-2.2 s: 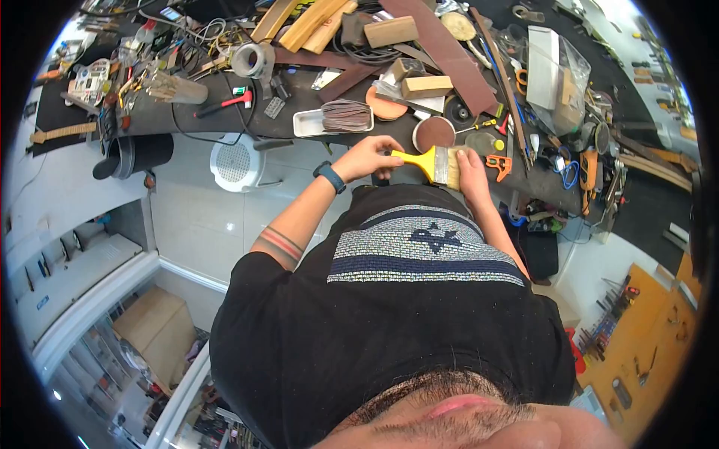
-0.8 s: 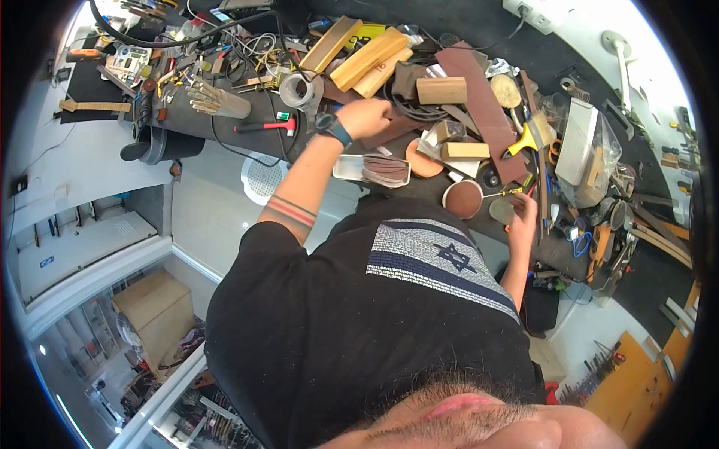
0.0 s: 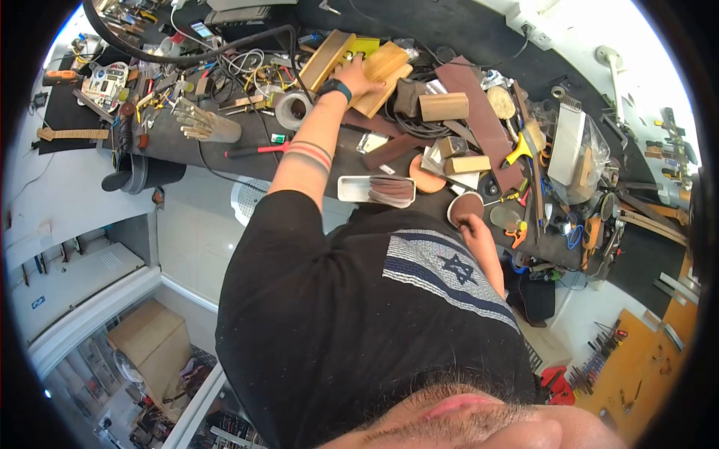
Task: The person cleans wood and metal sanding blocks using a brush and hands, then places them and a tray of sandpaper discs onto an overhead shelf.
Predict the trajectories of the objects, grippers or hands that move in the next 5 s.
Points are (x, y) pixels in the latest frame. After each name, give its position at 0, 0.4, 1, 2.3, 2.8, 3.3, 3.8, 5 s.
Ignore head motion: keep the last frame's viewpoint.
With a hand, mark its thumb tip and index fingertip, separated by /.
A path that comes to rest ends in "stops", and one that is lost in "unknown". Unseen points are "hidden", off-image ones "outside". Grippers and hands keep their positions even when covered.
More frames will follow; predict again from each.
long wooden sanding block with dark grey sandpaper: (374, 68) (359, 69) (333, 57) (428, 168) (553, 293) (549, 292) (552, 300) (556, 300)
long wooden sanding block with brown sandpaper: (326, 61) (326, 61) (320, 53) (419, 157) (545, 294) stops
left hand: (377, 86)/(361, 58) (356, 61)/(355, 66) (320, 45)/(307, 44) (427, 182)/(425, 167) (541, 312)/(561, 270) (547, 309)/(558, 276) (542, 309)/(561, 278) (540, 293)/(533, 285)
right hand: (463, 227)/(461, 219) (463, 222)/(460, 214) (465, 249)/(465, 243) (494, 254)/(499, 229) (565, 304)/(566, 286) (562, 307)/(557, 282) (567, 313)/(564, 290) (569, 311)/(568, 292)

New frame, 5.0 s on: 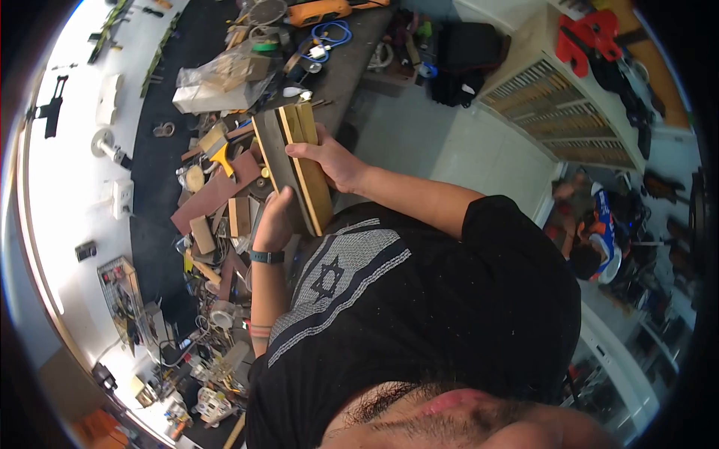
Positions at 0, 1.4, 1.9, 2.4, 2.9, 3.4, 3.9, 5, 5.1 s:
long wooden sanding block with dark grey sandpaper: (283, 168) (470, 168) (539, 78) (552, 64) (563, 58) (576, 58) (574, 52) stops
long wooden sanding block with brown sandpaper: (309, 166) (283, 193) (492, 83) (520, 47) (536, 45) (553, 45) (492, 41) (468, 53) (467, 55)
black press lever handle: hidden hidden hidden hidden (609, 80) (651, 85) (633, 46) stops
left hand: (287, 189)/(301, 177) (258, 172)/(285, 168) (521, 65)/(518, 81) (536, 38)/(538, 60) (550, 36)/(551, 48) (564, 33)/(569, 46) (505, 24)/(508, 37) (476, 31)/(483, 46) (474, 32)/(481, 47)
right hand: (289, 147)/(288, 132) (473, 169)/(469, 172) (550, 76)/(545, 76) (605, 65)/(598, 69) (619, 86)/(611, 87) (656, 85)/(658, 92) (637, 43)/(644, 51) (639, 44)/(646, 53) (632, 42)/(641, 54)

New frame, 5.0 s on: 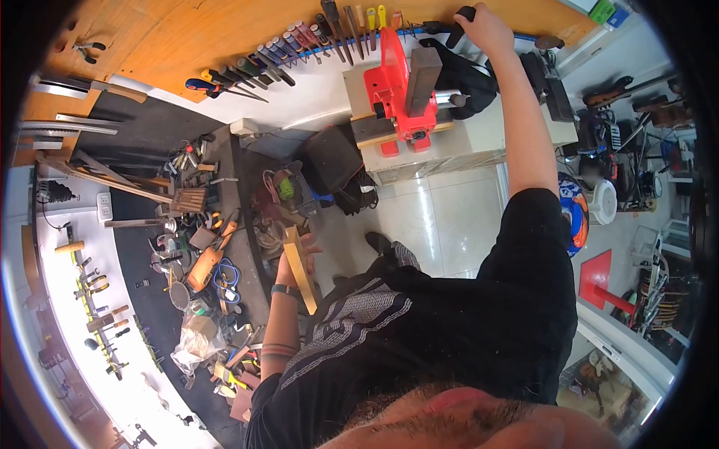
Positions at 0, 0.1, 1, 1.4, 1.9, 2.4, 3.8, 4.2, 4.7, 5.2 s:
long wooden sanding block with brown sandpaper: (300, 269) (300, 271) (298, 278) (296, 278) (294, 284) (294, 281) (307, 289) (291, 307) (259, 376) (273, 445)
black press lever handle: (458, 29) (456, 32) (454, 35) (477, 54) (480, 94) (474, 169) (439, 143) hidden hidden hidden
left hand: (291, 238)/(311, 235) (291, 240)/(310, 237) (290, 251)/(307, 249) (291, 255)/(306, 253) (292, 264)/(306, 262) (302, 273)/(306, 266) (295, 271)/(319, 277) (274, 287)/(284, 283) (266, 382)/(237, 377) (295, 446)/(286, 442)
right hand: (460, 16)/(480, 16) (454, 18)/(477, 17) (462, 22)/(485, 24) (510, 38)/(513, 45) (498, 106)/(486, 104) (488, 190)/(480, 181) (436, 152)/(447, 132) (429, 198)/(432, 182) (254, 376)/(251, 366) (287, 443)/(280, 440)

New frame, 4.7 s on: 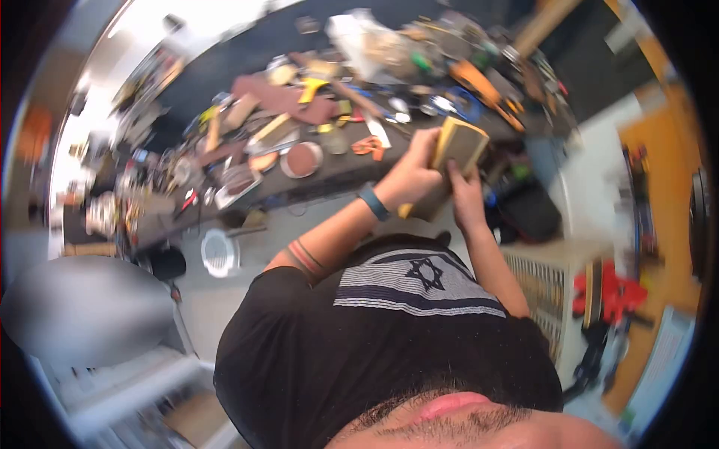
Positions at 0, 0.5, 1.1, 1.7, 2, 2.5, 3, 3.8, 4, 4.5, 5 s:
long wooden sanding block with brown sandpaper: (447, 164) (265, 155) (258, 124) (255, 117) (186, 130) (47, 118) (56, 119) (213, 120) (228, 127) (314, 225) (365, 245)
left hand: (442, 174)/(443, 129) (273, 196)/(273, 177) (254, 162)/(259, 150) (233, 146)/(224, 128) (173, 160)/(163, 146) (50, 120)/(45, 125) (59, 121)/(52, 128) (199, 152)/(199, 143) (218, 163)/(219, 156) (280, 219)/(289, 213) (320, 219)/(324, 215)
right hand: (454, 159)/(452, 151) (283, 184)/(279, 168) (282, 57)/(244, 83) (292, 74)/(284, 82) (225, 85)/(209, 97) (223, 128)/(225, 129) (254, 120)/(253, 121) (212, 115)/(219, 101) (221, 127)/(227, 110) (307, 230)/(314, 223) (358, 245)/(364, 249)

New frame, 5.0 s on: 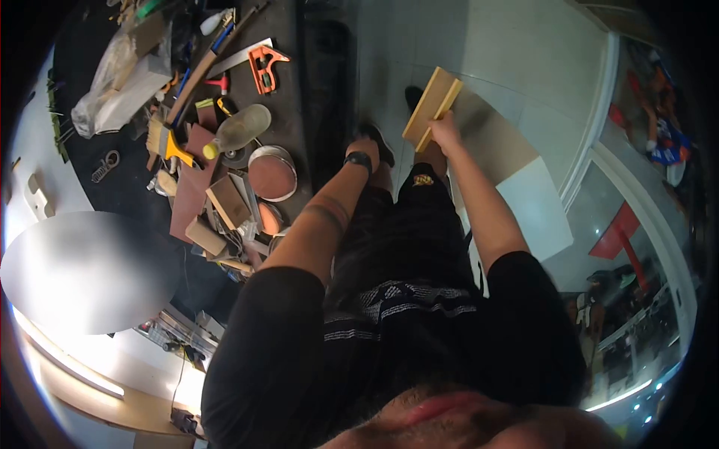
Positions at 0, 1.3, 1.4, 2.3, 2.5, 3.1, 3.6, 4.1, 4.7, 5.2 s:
long wooden sanding block with brown sandpaper: (433, 109) (378, 88) (369, 74) hidden hidden hidden hidden hidden hidden hidden
short rounded wooden sanding block: (206, 237) (206, 237) (206, 237) (206, 237) (206, 237) (206, 237) (206, 237) (206, 237) (208, 238) (167, 285)
left hand: (373, 157)/(369, 149) (349, 125)/(345, 124) (347, 130)/(341, 128) (420, 177)/(423, 169) (387, 202)/(388, 180) (260, 303)/(253, 291) (287, 316)/(280, 312) (307, 310)/(303, 305) (279, 318)/(273, 311) (220, 297)/(216, 290)
right hand: (428, 120)/(437, 113) (383, 97)/(387, 88) (373, 81)/(380, 69) (432, 118)/(426, 117) (451, 109)/(447, 104) (365, 158)/(353, 149) (266, 238)/(251, 241) (219, 243)/(205, 252) (196, 235)/(186, 246) (147, 316)/(130, 273)

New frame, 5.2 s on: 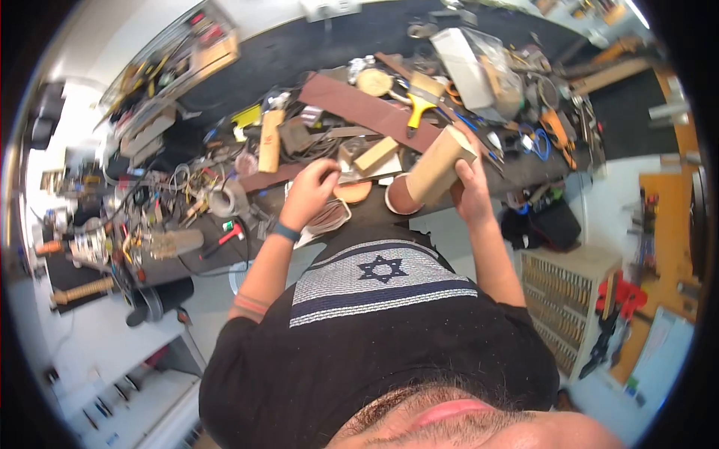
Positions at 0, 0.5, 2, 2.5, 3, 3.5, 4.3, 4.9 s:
yellow-handled paintbrush: (422, 100) (421, 91) (303, 183) (342, 163) (354, 144) (314, 169) (271, 155) (284, 185)
short rounded wooden sanding block: (439, 166) (477, 233) (410, 106) (398, 116) (375, 121) (387, 126) (374, 172) (367, 179)
left hand: (335, 177)/(338, 170) (418, 115)/(427, 112) (274, 184)/(273, 189) (344, 183)/(344, 183) (350, 180)/(351, 179) (312, 192)/(313, 189) (267, 176)/(271, 174) (236, 201)/(237, 196)
right hand: (457, 161)/(455, 127) (504, 213)/(477, 205) (430, 86)/(384, 85) (415, 92)/(389, 98) (399, 91)/(374, 93) (409, 100)/(371, 111) (376, 151)/(350, 171) (360, 167)/(340, 184)

